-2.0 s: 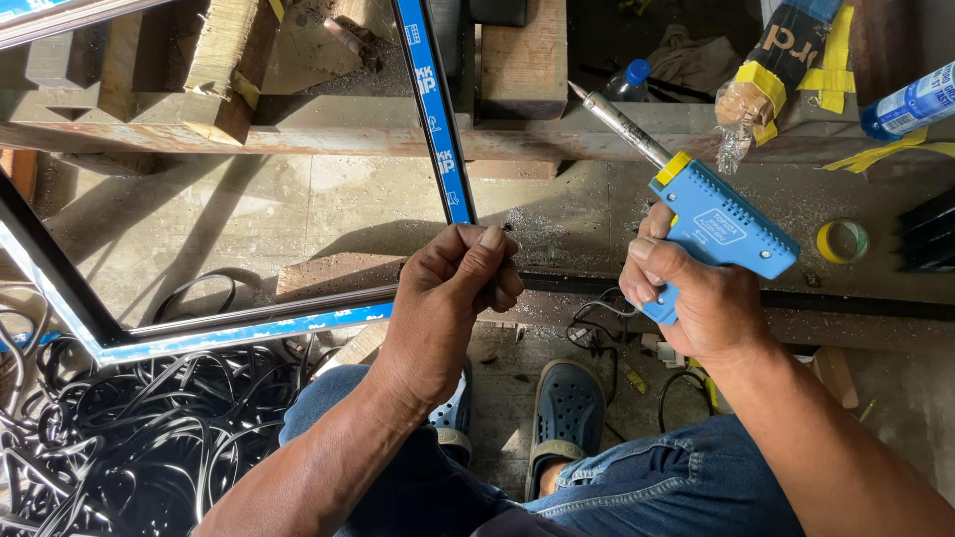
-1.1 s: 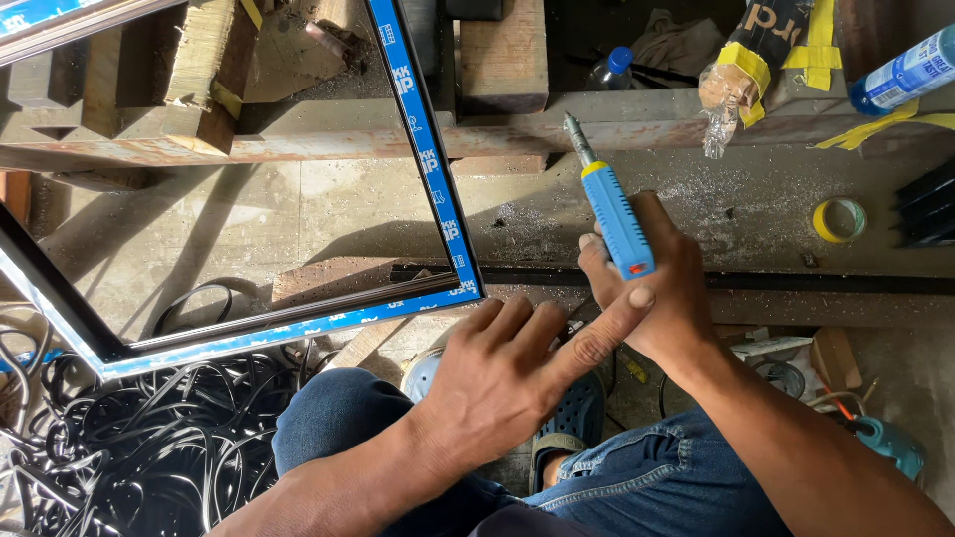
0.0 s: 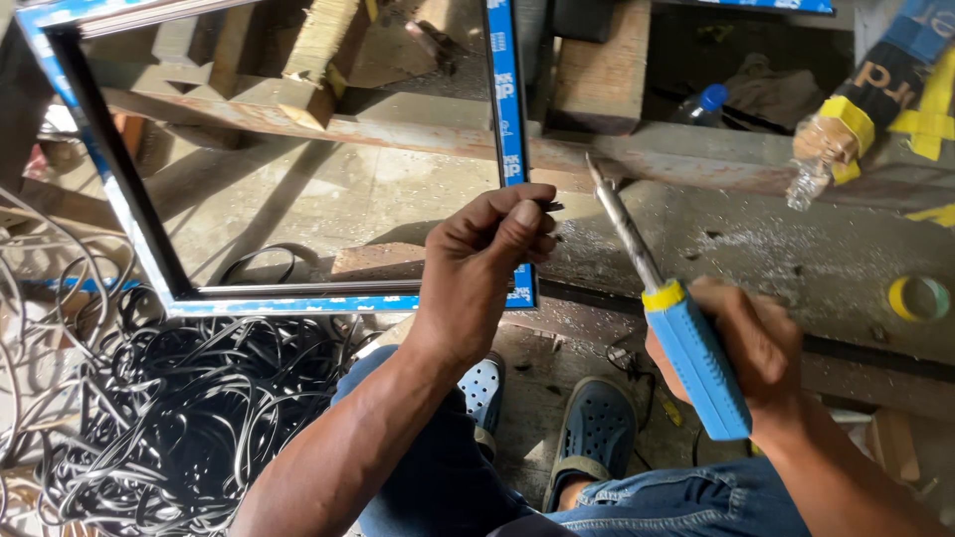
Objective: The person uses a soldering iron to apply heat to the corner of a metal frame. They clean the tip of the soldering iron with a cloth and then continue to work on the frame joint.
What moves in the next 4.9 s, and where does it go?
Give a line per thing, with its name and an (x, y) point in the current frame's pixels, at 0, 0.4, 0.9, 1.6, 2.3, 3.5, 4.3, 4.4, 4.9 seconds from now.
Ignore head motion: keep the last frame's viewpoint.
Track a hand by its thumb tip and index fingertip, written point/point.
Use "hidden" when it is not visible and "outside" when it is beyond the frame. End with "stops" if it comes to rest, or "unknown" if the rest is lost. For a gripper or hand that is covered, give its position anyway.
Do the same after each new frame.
blue and yellow soldering iron: (683, 337) (666, 351) (656, 346) (653, 351) (649, 356) (650, 362) (674, 406) stops
small black piece: (552, 206) (551, 194) (552, 190) (552, 191) (551, 193) (556, 195) (583, 265) (582, 261) (589, 257)
left hand: (532, 215)/(547, 197) (533, 207)/(535, 201) (537, 209)/(537, 206) (536, 213)/(531, 207) (536, 215)/(531, 212) (539, 218)/(531, 213) (574, 279)/(565, 276) (572, 276)/(564, 273) (578, 272)/(572, 271)
right hand: (686, 298)/(709, 329) (646, 327)/(663, 320) (641, 321)/(653, 322) (642, 329)/(650, 326) (635, 339)/(642, 333) (638, 345)/(647, 357) (668, 402)/(671, 397) (663, 401)/(666, 389) (667, 400)/(671, 386)

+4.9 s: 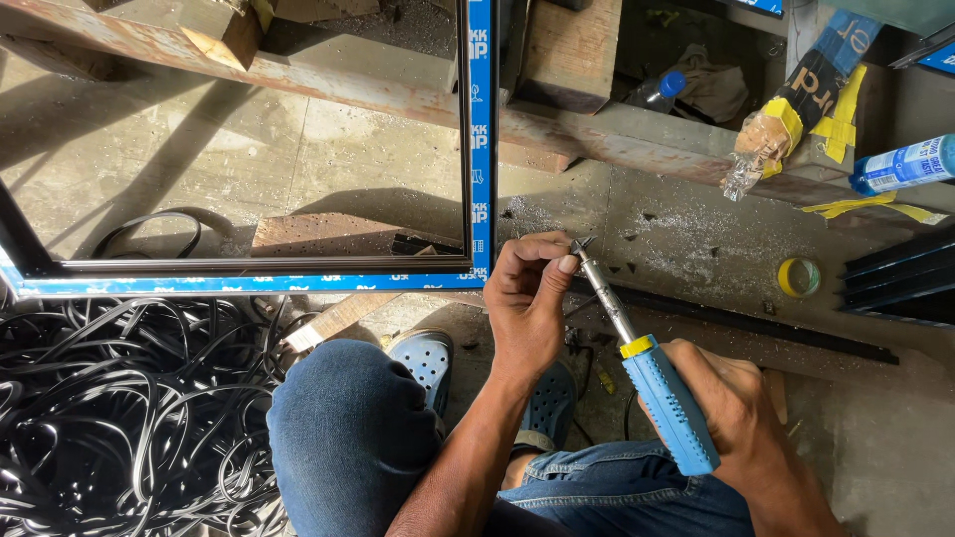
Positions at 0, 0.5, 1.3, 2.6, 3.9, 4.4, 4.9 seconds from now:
blue and yellow soldering iron: (657, 386) (658, 390) (694, 397) (661, 388) (660, 395) stops
left hand: (569, 259)/(563, 258) (567, 261)/(562, 262) (567, 254)/(560, 237) (573, 262)/(531, 239) stops
right hand: (647, 387)/(652, 373) (649, 391)/(652, 377) (670, 374)/(683, 370) (650, 385)/(655, 378) (648, 388)/(660, 402) stops

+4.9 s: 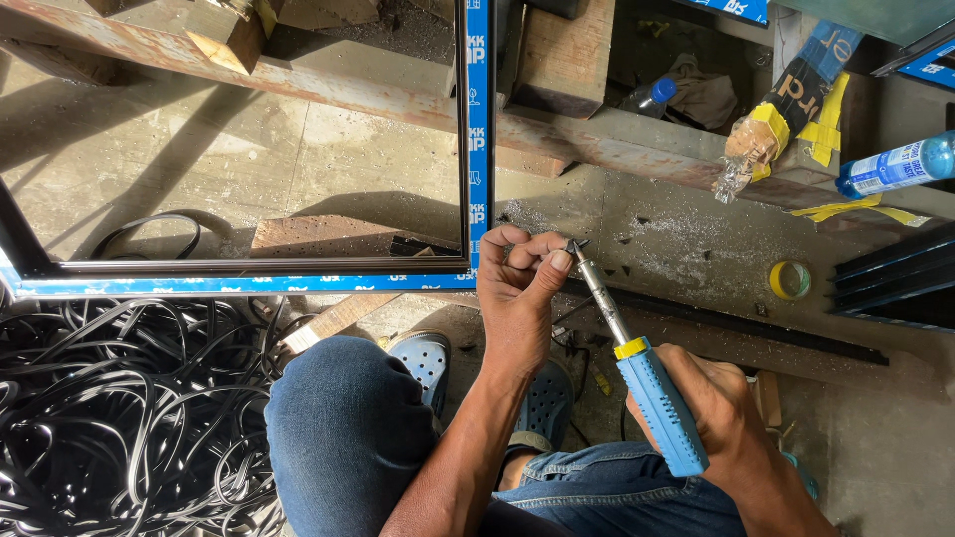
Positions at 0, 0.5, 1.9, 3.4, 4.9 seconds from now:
blue and yellow soldering iron: (651, 388) (650, 389) (654, 391) (683, 383) (660, 388)
small black piece: (577, 243) (578, 243) (580, 244) (595, 250) (590, 247)
right hand: (639, 384)/(650, 392) (640, 384)/(651, 395) (640, 380)/(657, 399) (664, 354)/(678, 396) (649, 367)/(658, 390)

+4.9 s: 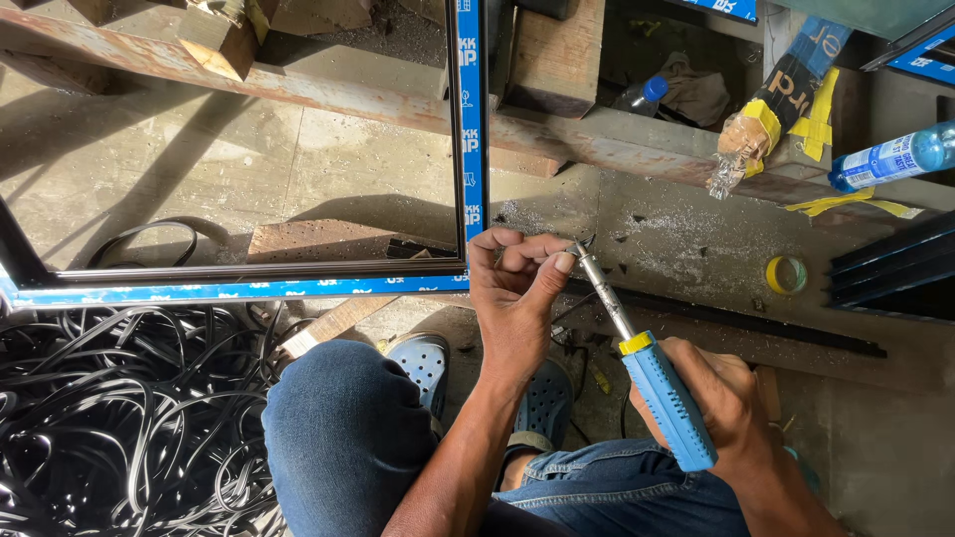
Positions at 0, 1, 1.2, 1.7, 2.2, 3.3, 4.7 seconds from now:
right hand: (645, 363)/(655, 386) (648, 366)/(663, 399) (650, 362)/(671, 404) (645, 360)/(658, 388) (651, 363)/(664, 382) (638, 370)/(647, 383) (638, 371)/(645, 384)

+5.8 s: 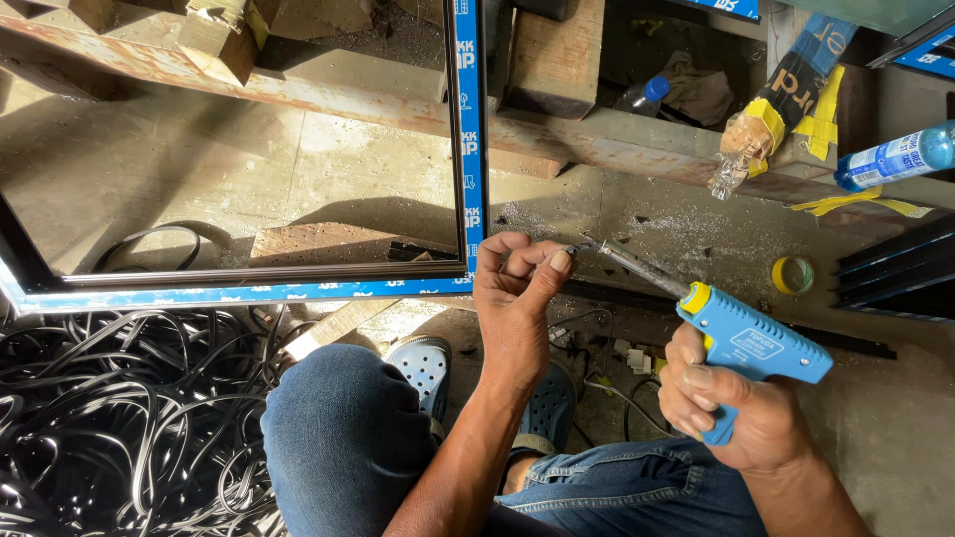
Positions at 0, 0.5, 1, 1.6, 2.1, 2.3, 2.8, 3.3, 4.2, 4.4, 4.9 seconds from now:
blue and yellow soldering iron: (734, 328) (641, 296) (541, 266) (554, 274) (563, 280) (552, 290) (537, 310) (560, 306) (563, 329) (565, 331) (565, 322)
flat blade with yellow taped handle: (604, 383) (604, 383) (604, 383) (600, 383) (687, 362) (746, 348) (661, 196) (703, 184) (681, 195) (671, 199) (666, 203)
left hand: (561, 261)/(524, 245) (595, 292)/(630, 294) (551, 277)/(542, 250) (565, 280)/(553, 259) (573, 281)/(565, 260) (563, 290)/(555, 270) (556, 309)/(542, 290) (576, 308)/(564, 292) (552, 301)/(572, 313) (556, 300)/(572, 316) (558, 300)/(571, 309)
right hand: (694, 376)/(691, 370) (643, 334)/(658, 287) unknown

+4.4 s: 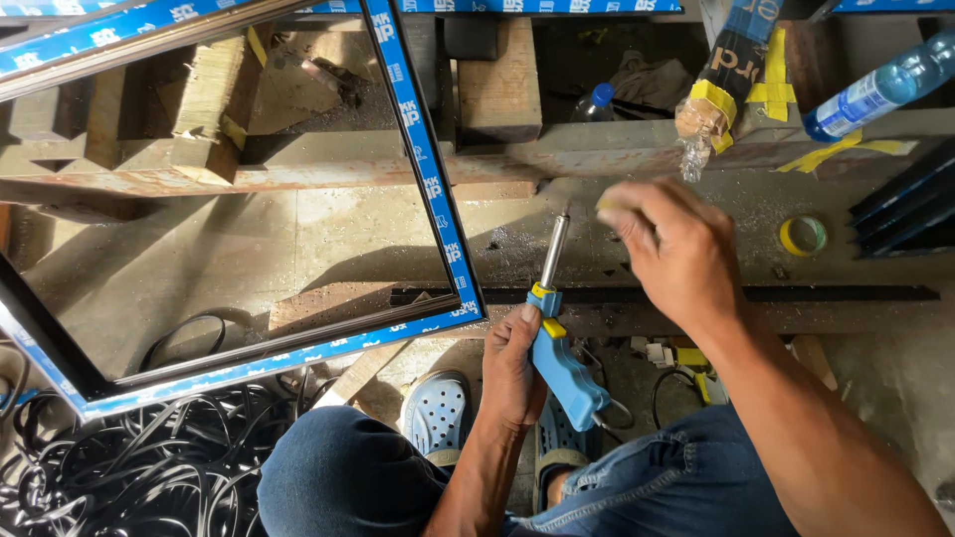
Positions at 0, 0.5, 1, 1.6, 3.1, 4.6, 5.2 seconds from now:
blue and yellow soldering iron: (551, 337) (548, 329) (540, 319) (524, 310) (549, 330) (539, 333) (548, 323)
flat blade with yellow taped handle: (594, 200) (589, 204) (594, 205) (590, 214) (600, 214) (623, 179) (596, 221)
left hand: (535, 311)/(555, 323) (536, 310)/(552, 315) (542, 312)/(547, 306) (542, 308)/(518, 292) (535, 310)/(553, 313) (526, 309)/(566, 322) (541, 306)/(553, 310)
right hand: (607, 207)/(606, 198) (602, 212)/(600, 203) (605, 213)/(602, 202) (606, 219)/(602, 211) (614, 210)/(610, 206) (627, 195)/(630, 189) (613, 216)/(605, 217)

